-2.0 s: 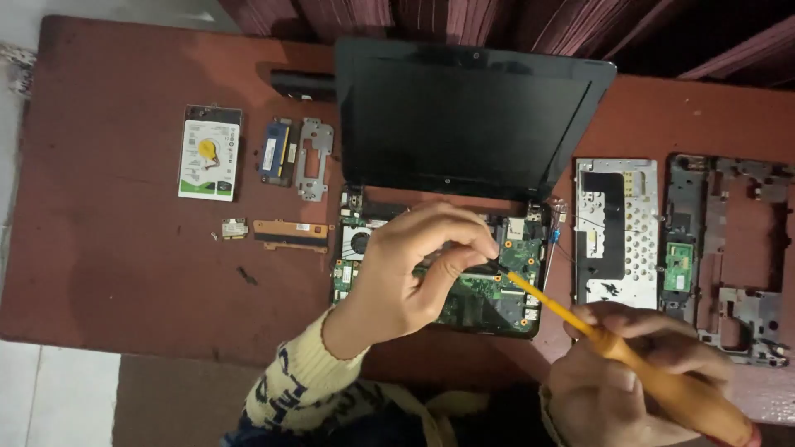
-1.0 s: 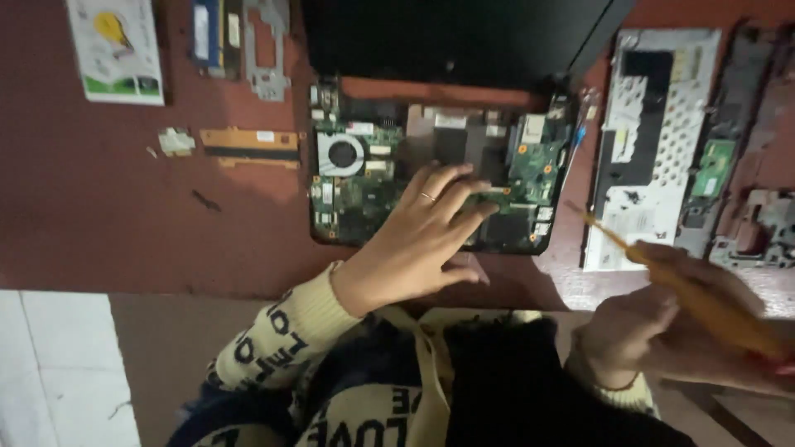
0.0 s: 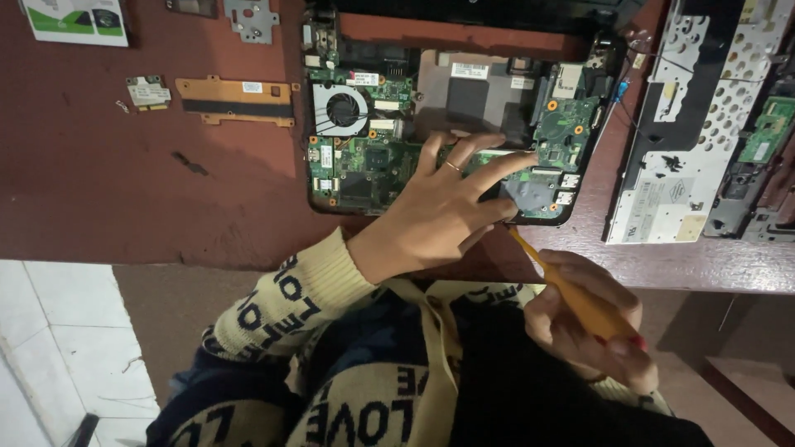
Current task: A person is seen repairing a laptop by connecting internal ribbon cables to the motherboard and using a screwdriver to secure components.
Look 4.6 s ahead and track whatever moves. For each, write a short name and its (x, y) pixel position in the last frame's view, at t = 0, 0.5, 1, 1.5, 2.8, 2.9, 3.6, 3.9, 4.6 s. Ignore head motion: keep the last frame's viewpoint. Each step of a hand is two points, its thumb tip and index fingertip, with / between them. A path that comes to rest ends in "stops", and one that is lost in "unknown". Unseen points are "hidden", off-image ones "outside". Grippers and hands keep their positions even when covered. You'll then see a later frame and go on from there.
yellow screwdriver with red cap: (579, 298) (548, 277) (547, 288) (561, 276) (555, 270) (557, 268) (556, 279) (563, 275) (555, 260)
left hand: (496, 225)/(502, 215) (498, 214)/(504, 208) (493, 224)/(508, 212) (541, 289)/(566, 266) (543, 311)/(584, 261) (558, 306)/(563, 275) (526, 319)/(583, 261) (534, 310)/(564, 268) (489, 238)/(529, 212)
right hand: (547, 284)/(610, 341) (529, 288)/(535, 288) (533, 286)/(595, 293) (541, 322)/(607, 232) (542, 272)/(622, 291) (531, 270)/(625, 287) (588, 312)/(583, 279) (559, 261)/(622, 311) (612, 314)/(584, 262)

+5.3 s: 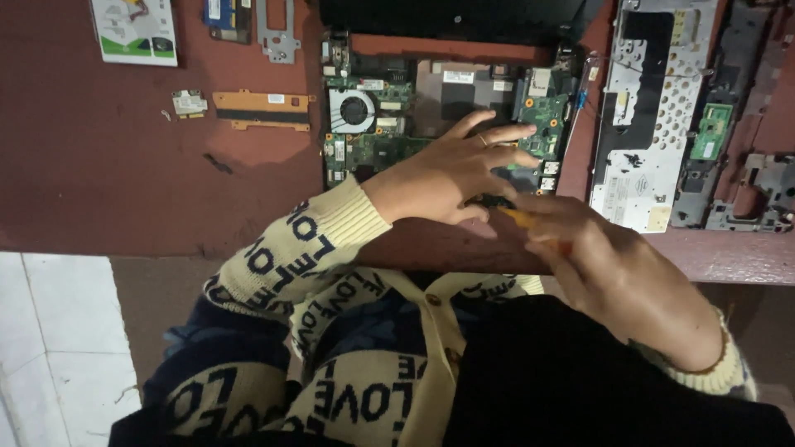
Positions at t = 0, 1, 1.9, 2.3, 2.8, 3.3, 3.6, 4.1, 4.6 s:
yellow screwdriver with red cap: (532, 227) (553, 249) (712, 203) (733, 214) (554, 195) (545, 193) (542, 190) stops
left hand: (479, 219)/(503, 205) (487, 217)/(508, 205) (478, 216)/(499, 207) (500, 220)/(492, 202) (491, 207)/(488, 205) (489, 211)/(490, 206) (488, 210)/(487, 203) stops
right hand: (546, 253)/(549, 208) (547, 217)/(598, 229) (686, 207)/(757, 204) (697, 239)/(761, 210) (522, 210)/(523, 197) (518, 213)/(520, 201) (520, 212)/(517, 203) (516, 217)/(521, 206) (520, 210)/(526, 203)

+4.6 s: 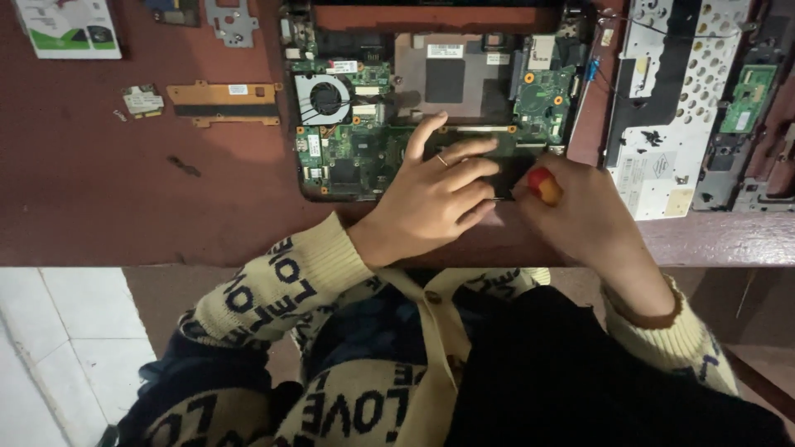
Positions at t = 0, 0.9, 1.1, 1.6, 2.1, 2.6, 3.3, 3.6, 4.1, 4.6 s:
yellow screwdriver with red cap: (544, 185) (551, 212) (558, 216) (635, 183) (573, 116) stops
small black plastic bracket: (183, 165) (183, 165) (183, 165) (183, 165) (183, 165) (204, 171) (184, 169) (362, 193) (389, 189) (378, 188)
left hand: (492, 200)/(483, 196) (494, 192)/(480, 189) (485, 198)/(475, 204) (426, 215)/(423, 211) (118, 203)/(79, 181) (127, 191)/(120, 169) (132, 176)/(110, 171) (323, 198)/(317, 187) (350, 191)/(356, 184) (345, 190)/(353, 187)
right hand: (525, 197)/(531, 189) (522, 228)/(532, 194) (527, 227)/(528, 196) (713, 123)/(681, 130) (632, 66)/(661, 76) (429, 81)/(432, 63) (482, 124)/(487, 113) (437, 174)/(429, 152) (410, 183)/(404, 177) (397, 182)/(389, 175)

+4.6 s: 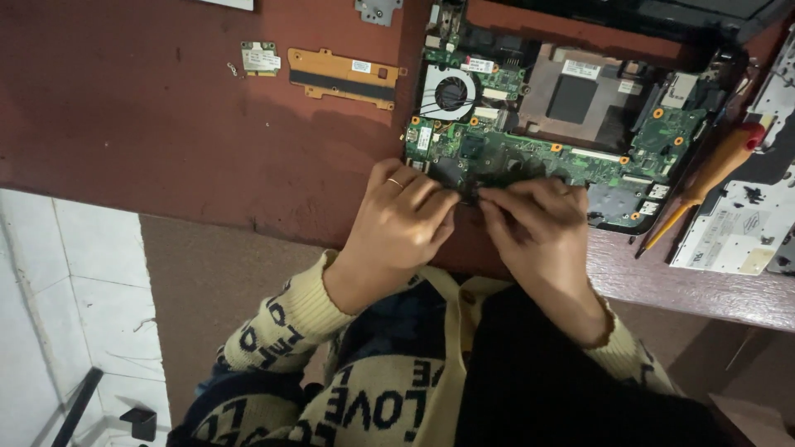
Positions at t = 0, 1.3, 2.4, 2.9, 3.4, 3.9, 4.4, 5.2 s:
yellow screwdriver with red cap: (706, 184) (706, 184) (719, 187) outside (778, 94) (757, 157) (716, 147) (724, 173)
left hand: (451, 197)/(458, 195) (435, 195)/(439, 173) (339, 131)/(343, 117) (611, 36)/(631, 22) (532, 66)/(550, 46) (532, 81)/(547, 72) (533, 94)/(549, 82) (537, 91)/(550, 85)
right hand: (491, 198)/(487, 189) (499, 190)/(500, 187) (758, 159)/outside outside outside outside (760, 156)/outside (774, 190)/outside

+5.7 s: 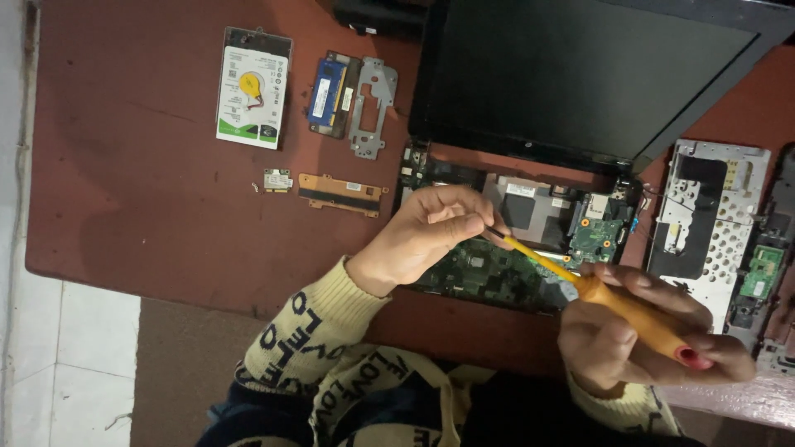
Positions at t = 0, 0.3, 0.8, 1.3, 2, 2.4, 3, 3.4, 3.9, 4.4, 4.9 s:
yellow screwdriver with red cap: (605, 298) (596, 304) (604, 307) (641, 270) (721, 305) (679, 310) (532, 338) (504, 328) (485, 335) (449, 335) (462, 341)
left hand: (476, 223)/(489, 220) (477, 224)/(487, 221) (488, 223)/(495, 212) (526, 253)/(507, 138) (438, 308)/(454, 238) (458, 296)/(477, 235) (432, 293)/(438, 271) (441, 289)/(447, 276) (442, 282)/(439, 280) (443, 279)/(435, 280) (451, 342)/(460, 333)
right hand: (631, 313)/(695, 339) (617, 328)/(678, 353) (596, 329)/(680, 362) (651, 281)/(736, 295) (761, 309)/outside (716, 314)/(794, 321) (530, 340)/(593, 358) (499, 335)/(546, 343) (472, 342)/(479, 309) (445, 362)/(454, 334) (410, 351)/(475, 336)

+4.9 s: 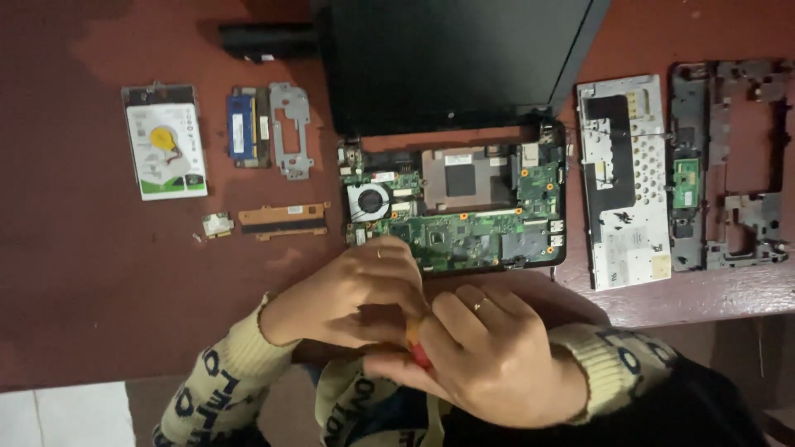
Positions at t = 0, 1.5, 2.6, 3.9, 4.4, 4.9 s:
yellow screwdriver with red cap: (416, 338) (417, 320) hidden (434, 304) (431, 321) (676, 272)
left hand: (408, 341)/(413, 330) (415, 355)/(428, 313) (406, 358)/(456, 322) (415, 287)/(440, 257) (392, 301)/(399, 255) (423, 286)/(429, 270)
right hand: (367, 362)/(427, 330) (409, 323)/(457, 316) (433, 394)/(412, 369) (420, 349)/(415, 346) (414, 331)/(414, 330) (691, 249)/(722, 227)

